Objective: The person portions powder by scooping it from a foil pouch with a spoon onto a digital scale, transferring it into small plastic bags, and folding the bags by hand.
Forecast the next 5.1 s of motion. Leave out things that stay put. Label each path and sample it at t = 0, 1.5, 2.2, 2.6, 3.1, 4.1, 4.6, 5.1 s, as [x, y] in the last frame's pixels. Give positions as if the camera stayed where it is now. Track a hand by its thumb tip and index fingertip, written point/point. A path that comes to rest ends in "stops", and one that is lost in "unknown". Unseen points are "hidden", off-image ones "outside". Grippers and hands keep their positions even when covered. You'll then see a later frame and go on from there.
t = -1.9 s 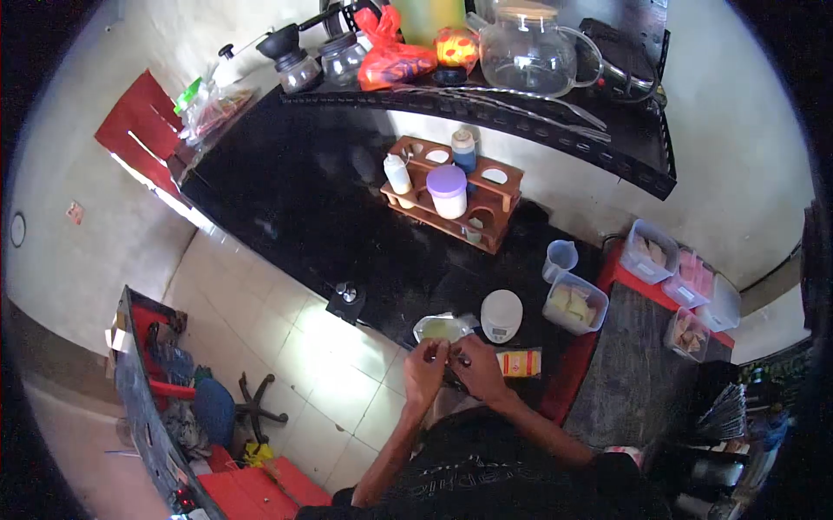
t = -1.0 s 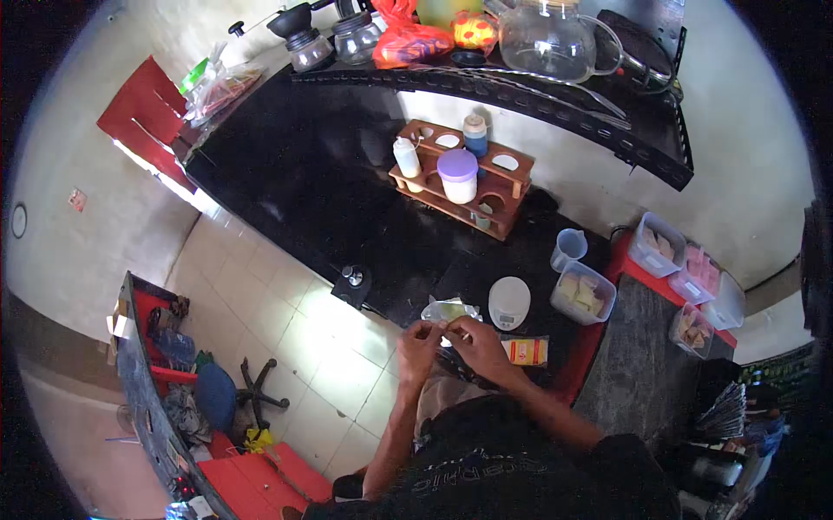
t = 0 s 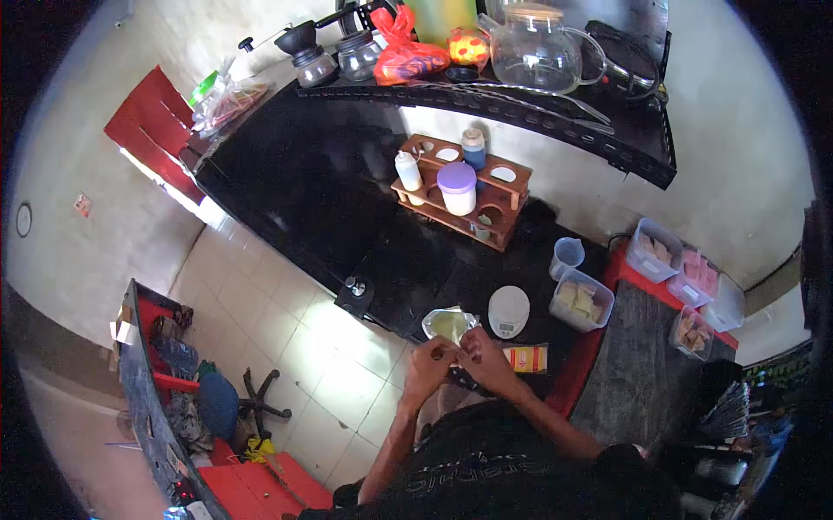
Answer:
small clear plastic bag: [458, 348] [454, 345] [458, 331] [456, 333] [453, 346] [429, 328] [416, 338] [424, 335]
left hand: [452, 349]/[453, 349] [452, 348]/[444, 354] [462, 349]/[456, 318] [465, 350]/[454, 324] [462, 357]/[458, 339] [432, 334]/[433, 322] [425, 338]/[415, 329] [425, 334]/[422, 332]
right hand: [459, 351]/[463, 348] [451, 356]/[451, 344] [464, 330]/[470, 323] [464, 332]/[463, 324] [465, 353]/[459, 345] [447, 332]/[436, 328] [460, 323]/[463, 313] [459, 324]/[457, 317]

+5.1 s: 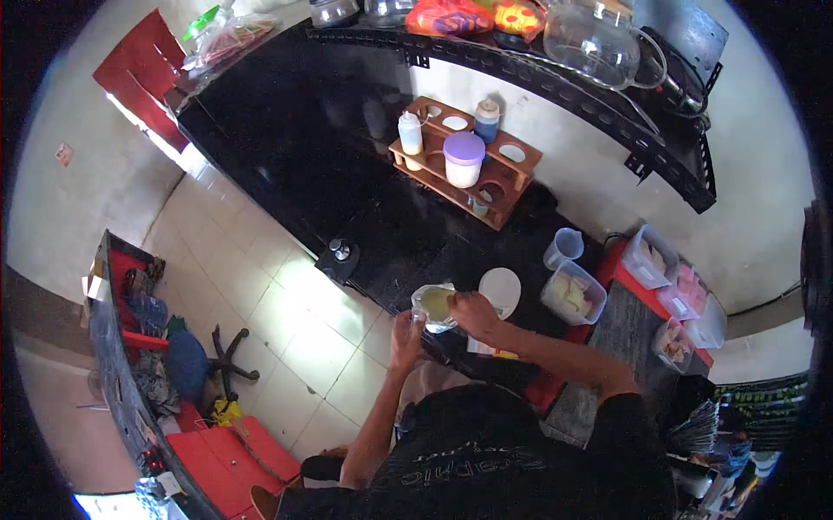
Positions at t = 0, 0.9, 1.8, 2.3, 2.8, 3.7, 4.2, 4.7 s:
small clear plastic bag: [418, 317] [418, 324] [428, 307] [435, 308] [402, 309] [412, 328] [418, 314] [427, 308]
left hand: [420, 317]/[415, 313] [427, 326]/[414, 315] [438, 312]/[427, 294] [449, 314]/[433, 297] [413, 316]/[394, 300] [423, 331]/[408, 319] [429, 318]/[416, 303] [434, 316]/[422, 299]
right hand: [457, 311]/[456, 303] [457, 304]/[457, 300] [472, 285]/[468, 287] [479, 291]/[471, 280] [456, 303]/[454, 300] [458, 303]/[457, 300] [476, 283]/[468, 286] [471, 287]/[463, 290]

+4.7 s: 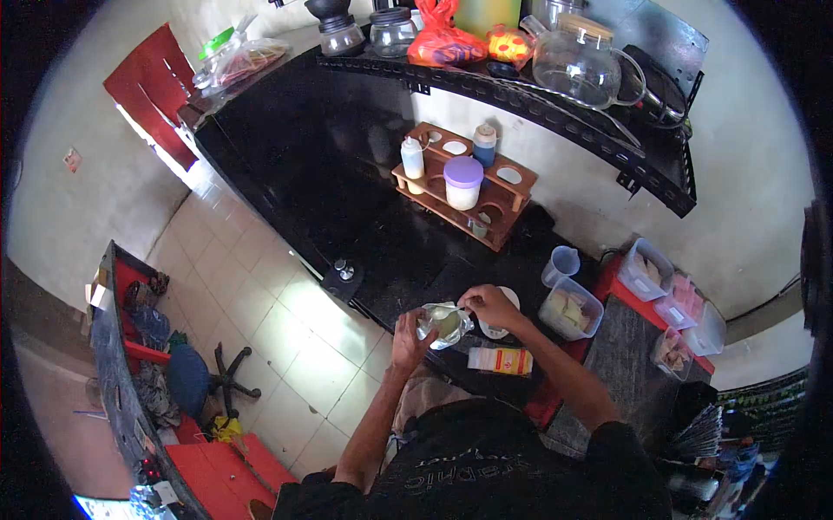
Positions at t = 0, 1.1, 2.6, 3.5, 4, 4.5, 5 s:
small clear plastic bag: [428, 322] [433, 322] [432, 321] [424, 318] [415, 339] stops
small white plastic spoon: [446, 312] [443, 312] [440, 313] [456, 298] [455, 316] [445, 317] [441, 322]
left hand: [435, 330]/[423, 313] [446, 328]/[432, 311] [446, 327]/[425, 310] [433, 326]/[418, 309] [426, 343]/[414, 329] stops
right hand: [469, 301]/[462, 305] [461, 315]/[453, 303] [439, 319]/[445, 315] [457, 302]/[464, 297] [461, 318]/[463, 310] [454, 324]/[455, 318] [459, 320]/[457, 315]

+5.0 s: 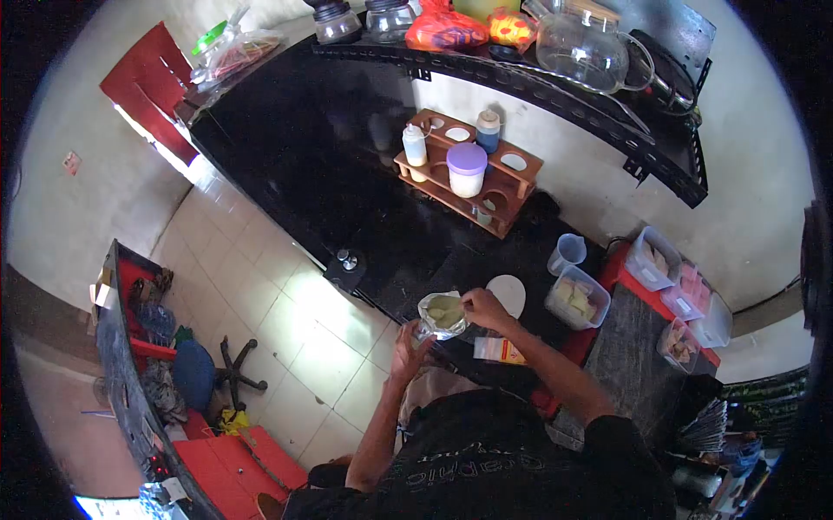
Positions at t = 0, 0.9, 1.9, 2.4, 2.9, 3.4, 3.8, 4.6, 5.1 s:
small clear plastic bag: [422, 331] [433, 314] [436, 305] [430, 297] [439, 296] [456, 301] [506, 272] [524, 295] [524, 295]
small white plastic spoon: [445, 312] [450, 302] [463, 286] [460, 309] [468, 311] hidden hidden hidden hidden
left hand: [434, 338]/[420, 323] [440, 320]/[429, 302] [443, 307]/[433, 297] [419, 290]/[434, 287] [447, 300]/[434, 287] [462, 309]/[443, 287] [452, 321]/[449, 310] [455, 321]/[448, 301] [408, 306]/[429, 290]
right hand: [463, 310]/[461, 305] [477, 294]/[472, 296] [496, 282]/[495, 280] [463, 318]/[464, 315] [467, 312]/[469, 307] [464, 306]/[464, 296] [512, 279]/[513, 276] [485, 300]/[479, 295] [419, 332]/[412, 306]

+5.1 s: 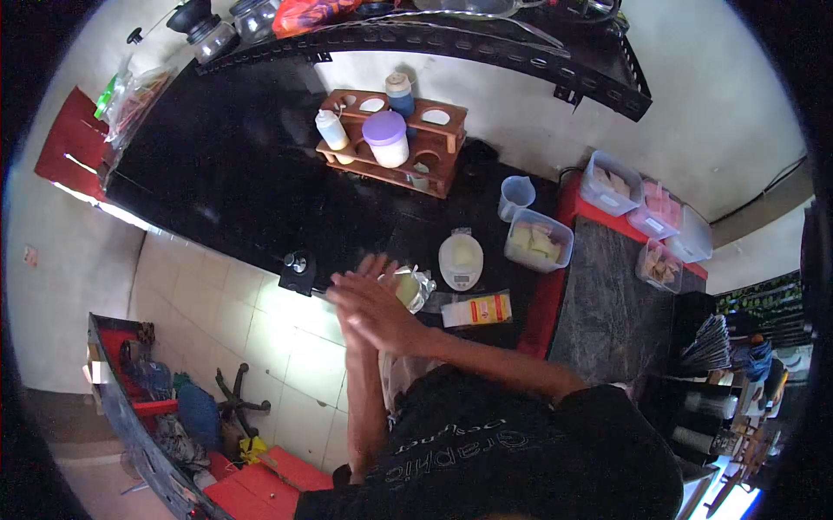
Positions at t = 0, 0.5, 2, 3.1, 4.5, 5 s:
small clear plastic bag: [461, 248] [461, 248] [452, 241] [389, 273] [394, 281] [415, 290]
left hand: [339, 286]/[359, 263] [360, 297]/[358, 285] [474, 332]/[467, 325] [394, 275]/[392, 271] [392, 280]/[392, 278] [409, 293]/[407, 291]
right hand: [350, 311]/[338, 285] [411, 274]/[386, 280] [459, 222]/[463, 220] [413, 271]/[411, 262] [412, 275]/[412, 270] [427, 292]/[429, 286]

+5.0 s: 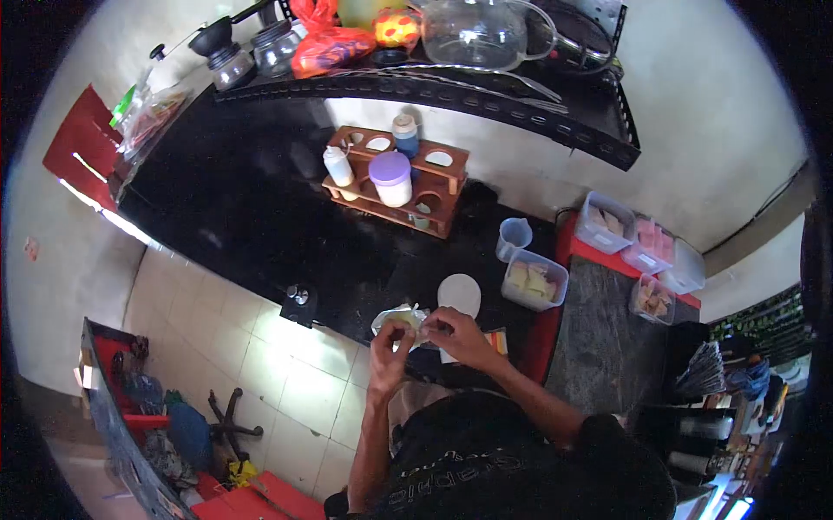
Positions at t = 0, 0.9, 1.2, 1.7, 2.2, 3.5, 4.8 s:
small clear plastic bag: [418, 330] [446, 327] [542, 274] hidden hidden hidden hidden
small clear plastic bag: hidden hidden hidden hidden [442, 327] [329, 317] [322, 310]
left hand: [411, 332]/[409, 330] [409, 337]/[408, 336] [377, 345]/[377, 346] [368, 352]/[373, 350] [385, 364]/[388, 362] [327, 322]/[319, 312] [319, 311]/[316, 312]
right hand: [428, 331]/[430, 326] [459, 320]/[455, 315] [553, 259]/[549, 258] [461, 322]/[461, 315] [447, 323]/[447, 317] [327, 312]/[336, 316] [321, 312]/[326, 306]

